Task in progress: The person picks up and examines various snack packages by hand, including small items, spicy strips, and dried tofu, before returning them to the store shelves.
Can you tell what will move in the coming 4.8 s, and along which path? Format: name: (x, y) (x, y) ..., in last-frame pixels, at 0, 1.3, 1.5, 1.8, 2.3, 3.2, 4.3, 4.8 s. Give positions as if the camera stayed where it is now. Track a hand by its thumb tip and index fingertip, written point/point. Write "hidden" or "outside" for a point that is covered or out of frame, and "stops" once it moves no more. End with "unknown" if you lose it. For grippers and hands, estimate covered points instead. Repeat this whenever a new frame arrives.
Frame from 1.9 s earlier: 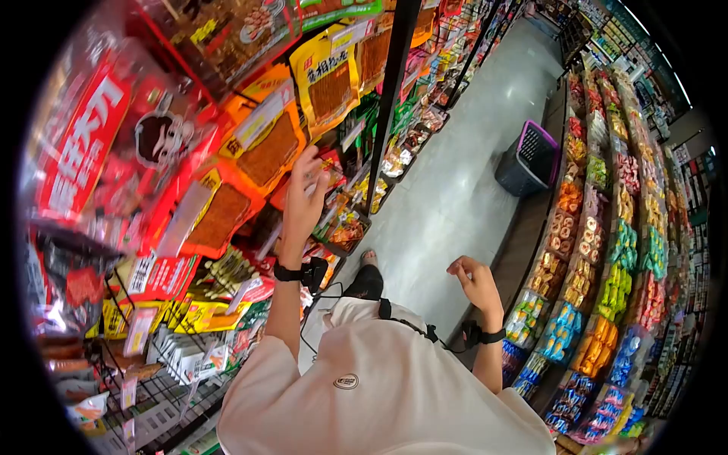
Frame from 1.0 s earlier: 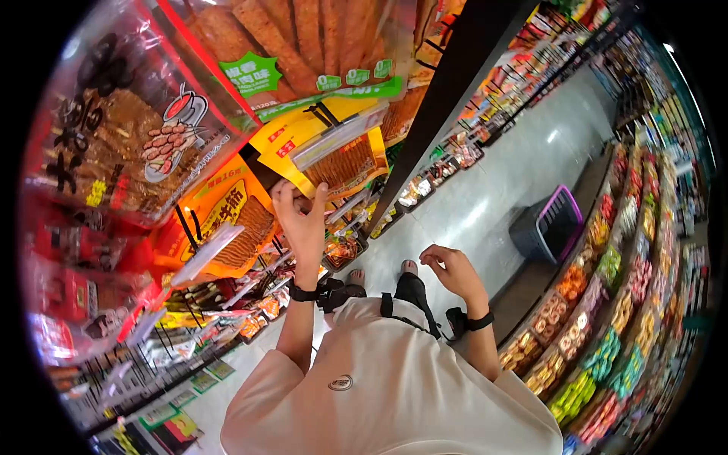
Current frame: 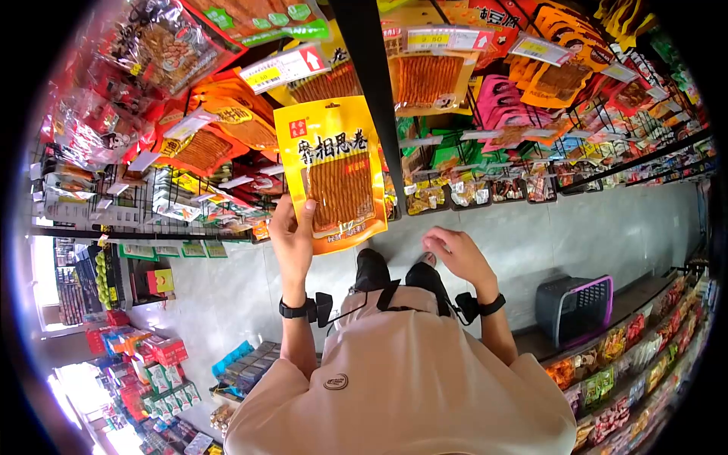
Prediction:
yellow spicy strip packet: (332, 174) (368, 201) (375, 203) (359, 197) (365, 194) (350, 195) stops
left hand: (310, 197)/(311, 199) (332, 227)/(337, 197) (341, 225)/(348, 200) (327, 224)/(330, 198) (343, 224)/(349, 205) (333, 213)/(333, 199) (327, 211)/(320, 203) (332, 210)/(326, 198)
right hand: (429, 240)/(428, 239) (390, 234)/(388, 213) (393, 235)/(387, 203) (394, 219)/(386, 199) (398, 213)/(391, 203) (377, 214)/(378, 202) (374, 218)/(378, 203) (370, 216)/(378, 201)

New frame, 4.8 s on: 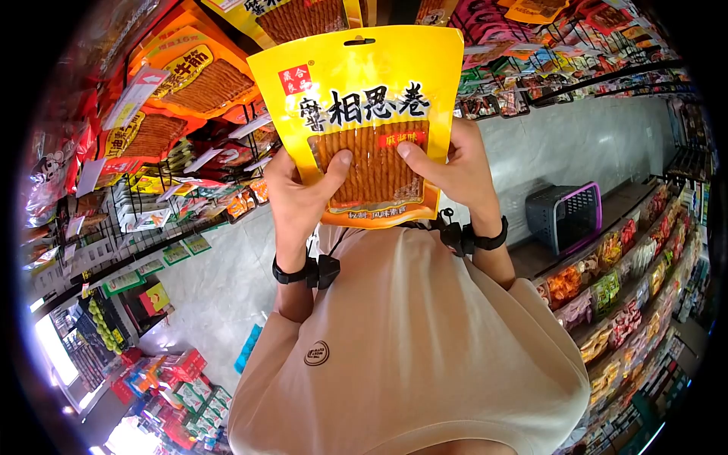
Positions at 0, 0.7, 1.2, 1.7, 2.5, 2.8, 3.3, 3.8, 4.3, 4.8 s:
yellow spicy strip packet: (364, 127) (360, 132) (369, 137) (373, 138) (354, 121) (316, 90) (307, 48) (299, 50) (308, 49) (323, 24)
left hand: (344, 151)/(333, 138) (353, 157)/(343, 142) (362, 157)/(357, 137) (364, 158)/(363, 133) (350, 141)/(345, 132) (305, 95)/(297, 90) (286, 43)/(282, 38) (281, 59)/(273, 47) (278, 43)/(259, 24) (292, 31)/(279, 25)
right hand: (398, 146)/(401, 128) (392, 157)/(392, 133) (387, 158)/(384, 128) (390, 155)/(382, 128) (374, 138)/(376, 118) (363, 100)/(365, 74) (381, 105)/(379, 80) (372, 107)/(368, 90) (356, 102)/(357, 94) (385, 119)/(377, 108)

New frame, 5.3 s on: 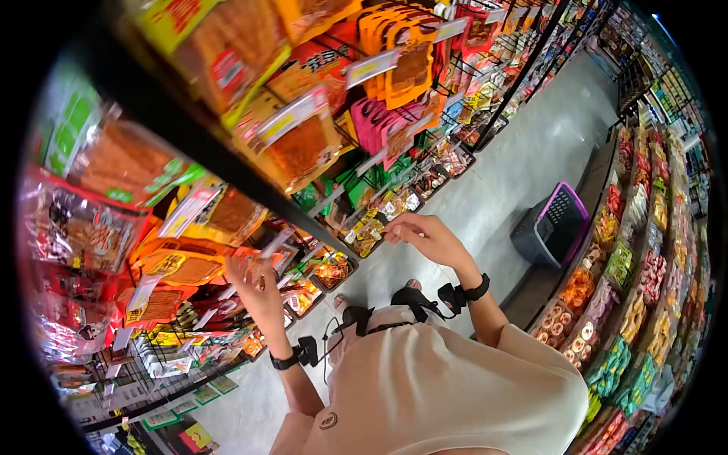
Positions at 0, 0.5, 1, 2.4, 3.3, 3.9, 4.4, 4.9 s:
red and white snack packet: hidden (437, 40) (437, 40) (477, 49) (532, 74) stops
left hand: (264, 266)/(231, 257) (374, 213)/(375, 209) (412, 102)/(411, 93) (484, 49)/(478, 50) (540, 77)/(527, 69) (545, 80)/(533, 69) (545, 77)/(534, 66) (542, 74)/(530, 64)
right hand: (398, 225)/(389, 228) (484, 192)/(482, 200) (543, 155)/(539, 160) (533, 87)/(529, 91) (550, 74)/(547, 77) (555, 76)/(553, 80) (554, 77)/(551, 78) (550, 76)/(547, 77)

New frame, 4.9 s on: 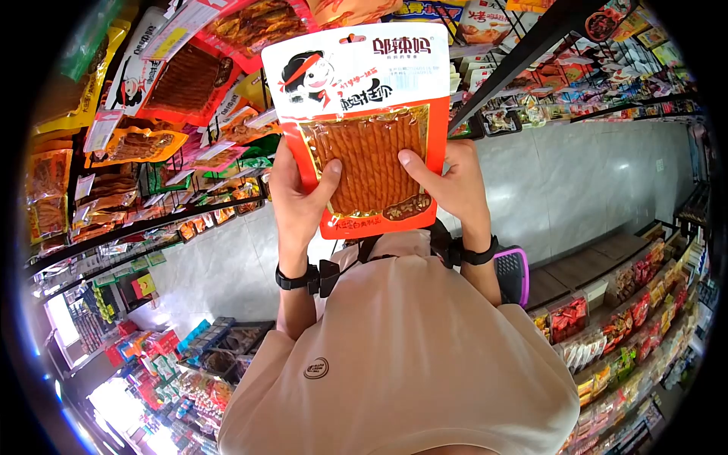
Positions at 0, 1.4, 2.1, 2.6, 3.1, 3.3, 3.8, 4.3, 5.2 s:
red and white snack packet: (364, 133) (184, 138) (174, 131) (176, 99) (174, 91) stops
orange dried tofu packet: (135, 146) (135, 146) (135, 146) (135, 146) (132, 153) (125, 159) (135, 138) (137, 161) (169, 217)
left hand: (335, 156)/(313, 121) (177, 163)/(159, 154) (159, 149)/(146, 138) (156, 114)/(147, 108) (165, 161)/(166, 154) (144, 173)/(148, 165) (124, 164)/(119, 162) (136, 179)/(140, 173) (187, 226)/(189, 212)
right hand: (401, 154)/(406, 149) (270, 159)/(271, 140) (247, 170)/(251, 153) (238, 185)/(241, 169) (237, 192)/(243, 178) (230, 194)/(235, 181) (231, 203)/(235, 191) (222, 212)/(229, 200) (180, 229)/(191, 206)

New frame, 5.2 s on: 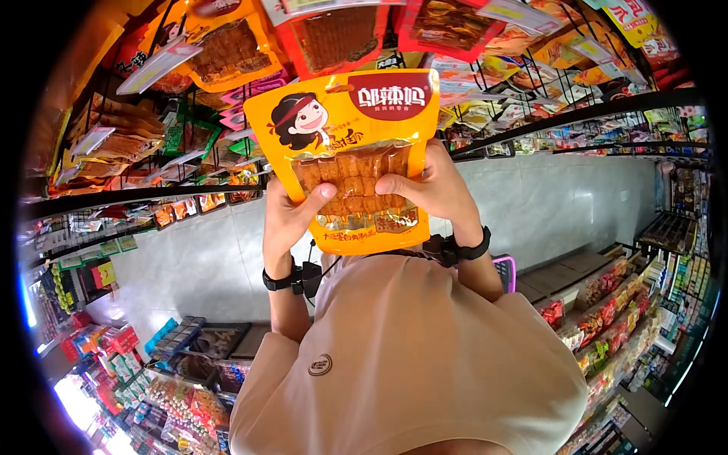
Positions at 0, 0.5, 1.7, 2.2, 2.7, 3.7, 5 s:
orange dried tofu packet: (353, 162) (445, 163) (243, 230) (189, 235) (188, 116) (198, 56) (221, 66)
left hand: (332, 185)/(328, 168) (410, 190)/(396, 167) (264, 240)/(254, 221) (222, 253)/(215, 240) (191, 262)/(187, 248) (205, 227)/(204, 214) (221, 231)/(220, 216)
right hand: (369, 182)/(374, 158) (447, 177)/(437, 153) (265, 207)/(274, 183) (208, 200)/(225, 183) (216, 78)/(239, 80) (236, 53)/(262, 60) (302, 160)/(294, 135)

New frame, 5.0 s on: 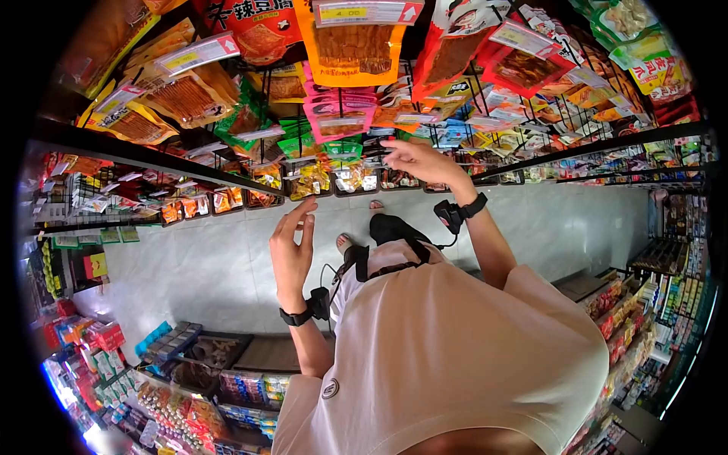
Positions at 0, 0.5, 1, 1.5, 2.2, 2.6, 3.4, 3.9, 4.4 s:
pink dried tofu packet: (340, 118) (340, 118) (331, 155) (308, 218) (293, 230) (295, 233) (351, 202) (348, 136) (338, 128)
left hand: (310, 214)/(312, 197) (289, 243)/(289, 228) (286, 247)/(285, 230) (306, 231)/(307, 233) (285, 245)/(287, 244) (278, 248)/(283, 247) (301, 242)/(280, 215) (293, 249)/(281, 228) (291, 241)/(282, 223)
right hand: (392, 159)/(383, 135) (364, 131)/(372, 117) (353, 155)/(356, 148) (331, 204)/(335, 197) (319, 241)/(309, 206) (319, 245)/(306, 213) (357, 167)/(351, 161) (362, 117)/(362, 112) (352, 105)/(349, 102)

